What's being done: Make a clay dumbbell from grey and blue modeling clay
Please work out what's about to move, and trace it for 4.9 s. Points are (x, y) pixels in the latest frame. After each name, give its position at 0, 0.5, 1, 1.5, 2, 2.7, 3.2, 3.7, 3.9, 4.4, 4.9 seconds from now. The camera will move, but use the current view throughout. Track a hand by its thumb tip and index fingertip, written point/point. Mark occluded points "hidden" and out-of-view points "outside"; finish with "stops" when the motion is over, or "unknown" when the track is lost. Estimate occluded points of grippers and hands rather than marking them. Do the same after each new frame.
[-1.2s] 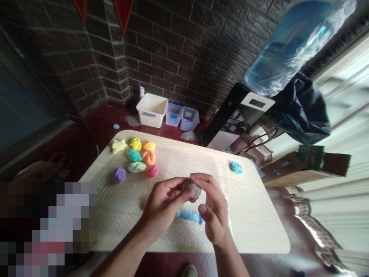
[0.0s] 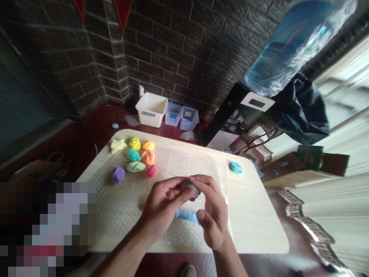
left hand: (198, 192)/(199, 181) (200, 190)/(200, 181) (200, 192)/(201, 183) (196, 187)/(197, 178) (195, 186)/(197, 176) (196, 185)/(197, 175) (196, 187)/(196, 178) (196, 187)/(197, 179) (196, 185)/(196, 179) (199, 191)/(197, 183) (199, 188)/(199, 180)
right hand: (201, 212)/(192, 180) (208, 210)/(203, 174) (196, 211)/(190, 182) (192, 211)/(190, 176) (193, 214)/(194, 175) (202, 211)/(195, 177) (194, 211)/(191, 179) (197, 205)/(191, 178) (200, 206)/(197, 177) (192, 203)/(187, 181) (199, 204)/(192, 179)

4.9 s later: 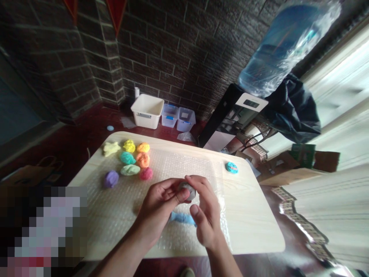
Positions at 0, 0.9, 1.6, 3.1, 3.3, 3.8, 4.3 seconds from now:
right hand: (193, 207)/(187, 181) (188, 206)/(184, 180) (198, 204)/(188, 182) (186, 206)/(186, 178) (193, 205)/(189, 178) (185, 208)/(186, 178) (183, 205)/(184, 178)

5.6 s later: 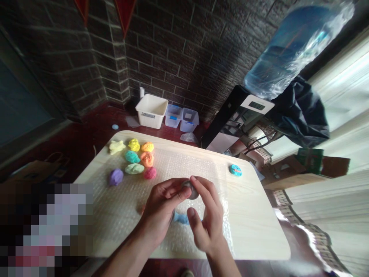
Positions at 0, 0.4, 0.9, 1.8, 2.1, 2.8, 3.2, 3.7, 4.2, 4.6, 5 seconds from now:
right hand: (190, 208)/(190, 179) (191, 211)/(194, 180) (188, 210)/(190, 180) (189, 206)/(191, 178) (191, 208)/(190, 179) (193, 210)/(193, 180) (195, 206)/(194, 179) (196, 204)/(191, 179) (191, 207)/(191, 178) (193, 206)/(194, 177) (198, 205)/(195, 179)

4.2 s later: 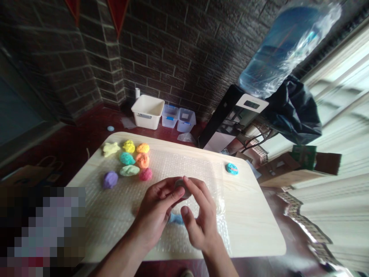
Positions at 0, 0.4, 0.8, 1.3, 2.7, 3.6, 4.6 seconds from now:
right hand: (186, 207)/(185, 179) (187, 206)/(188, 177) (193, 205)/(189, 180) (191, 204)/(187, 179) (186, 204)/(184, 179) (192, 204)/(188, 180) (183, 204)/(187, 175)

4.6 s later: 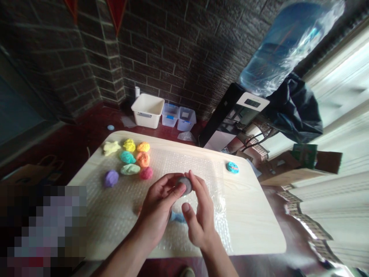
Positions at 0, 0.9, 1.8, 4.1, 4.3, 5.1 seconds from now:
right hand: (184, 203)/(189, 174) (192, 198)/(185, 179) (198, 192)/(193, 175) (28, 271)/outside (26, 275)/outside unknown

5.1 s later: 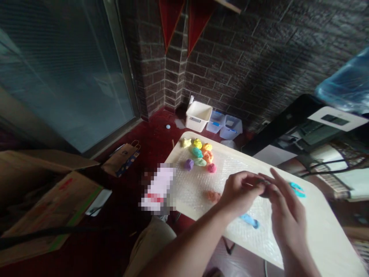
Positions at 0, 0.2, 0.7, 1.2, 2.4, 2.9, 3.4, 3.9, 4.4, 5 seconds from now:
grey clay ball: (265, 189) (270, 192) (281, 194) (267, 187) (276, 203) (275, 205) (276, 205) (276, 207) (276, 205) (279, 204)
left hand: (267, 188)/(265, 181) (274, 192)/(272, 186) (285, 195)/(275, 190) (269, 184)/(264, 178) (285, 205)/(273, 198) (285, 208)/(275, 205) (286, 211)/(275, 211) (285, 212)/(270, 211) (285, 210)/(274, 210) (283, 207)/(276, 208)

